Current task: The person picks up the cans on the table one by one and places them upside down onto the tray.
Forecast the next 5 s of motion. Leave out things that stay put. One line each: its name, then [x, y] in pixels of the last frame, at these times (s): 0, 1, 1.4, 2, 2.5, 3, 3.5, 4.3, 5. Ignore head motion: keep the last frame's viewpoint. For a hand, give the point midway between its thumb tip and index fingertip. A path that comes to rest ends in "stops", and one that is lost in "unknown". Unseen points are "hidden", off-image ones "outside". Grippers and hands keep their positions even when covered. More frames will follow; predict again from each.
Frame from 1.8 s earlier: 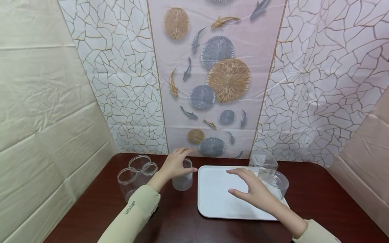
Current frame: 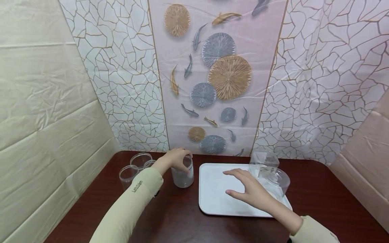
frosted clear plastic jar: [182, 171] [187, 166] [193, 164] [201, 159] [209, 167] [214, 172] [214, 174] [213, 172] [211, 165]
left hand: [195, 164] [193, 158] [196, 155] [197, 151] [202, 159] [204, 163] [204, 165] [202, 168] [199, 168]
right hand: [228, 181] [226, 180] [230, 176] [231, 171] [233, 165] [233, 163] [232, 164] [228, 162] [222, 151]

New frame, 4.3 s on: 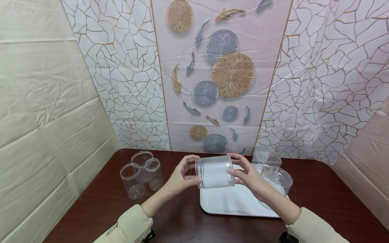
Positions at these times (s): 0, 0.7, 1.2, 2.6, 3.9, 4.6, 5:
frosted clear plastic jar: [215, 171] [213, 165] [221, 163] [237, 163] [237, 166] stops
left hand: [204, 167] [201, 167] [201, 174] [197, 176] [197, 177] [200, 171] [197, 163]
right hand: [231, 161] [224, 150] [224, 150] [233, 153] [233, 155] [229, 149] [223, 148]

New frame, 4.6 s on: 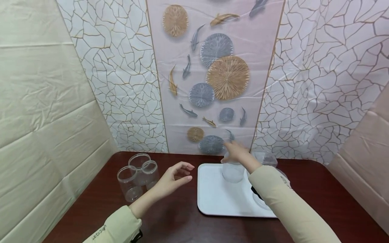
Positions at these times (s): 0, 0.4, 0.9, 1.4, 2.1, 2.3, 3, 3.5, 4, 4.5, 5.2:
wide clear plastic jar: [140, 169] [140, 169] [140, 169] [140, 169] [140, 169] [140, 169] [143, 166] [143, 164] [141, 158] [146, 144] [162, 138]
left hand: [197, 172] [194, 164] [181, 150] [164, 143] [153, 145] [152, 148] [152, 160] [151, 158] [149, 151] [157, 139] [168, 135]
right hand: [226, 150] [220, 149] [212, 151] [207, 166] [216, 181] [218, 187] [215, 195] unknown

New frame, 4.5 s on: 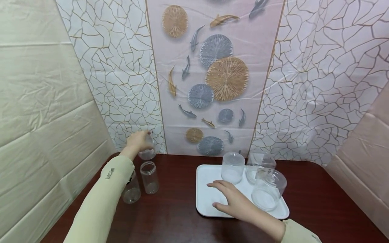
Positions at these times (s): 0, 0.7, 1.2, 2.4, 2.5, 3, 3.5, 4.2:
wide clear plastic jar: [145, 145] [161, 139] [175, 146] [196, 165] [198, 168] [204, 171] [205, 174] [208, 178]
left hand: [156, 139] [167, 136] [176, 141] [187, 155] [188, 157] [194, 162] [194, 168] [196, 173]
right hand: [214, 193] [218, 185] [219, 178] [226, 165] [226, 164] [226, 165] [224, 168] [226, 169]

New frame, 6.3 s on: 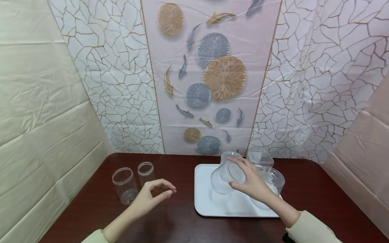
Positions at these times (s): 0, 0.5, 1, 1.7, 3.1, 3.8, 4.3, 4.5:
wide clear plastic jar: [227, 178] [231, 180] [234, 186] [234, 188] stops
left hand: [177, 190] [176, 190] [175, 191] [174, 192] [171, 187] [150, 172] [145, 168] [143, 168]
right hand: [232, 169] [233, 171] [234, 176] [233, 178] [233, 180] [228, 175] [227, 178] [227, 180]

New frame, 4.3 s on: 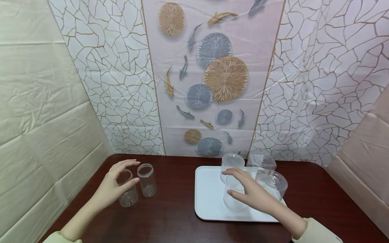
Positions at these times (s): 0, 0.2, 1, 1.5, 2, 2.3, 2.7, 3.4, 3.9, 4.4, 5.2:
tall clear plastic jar: [126, 188] [126, 188] [126, 188] [126, 188] [126, 188] [125, 188] [125, 188] [122, 187] [116, 170] [120, 157] [144, 145]
left hand: [144, 171] [142, 171] [137, 175] [134, 174] [135, 177] [136, 177] [136, 179] [132, 177] [126, 163] [130, 150] [151, 138]
right hand: [228, 181] [228, 183] [225, 192] [223, 195] stops

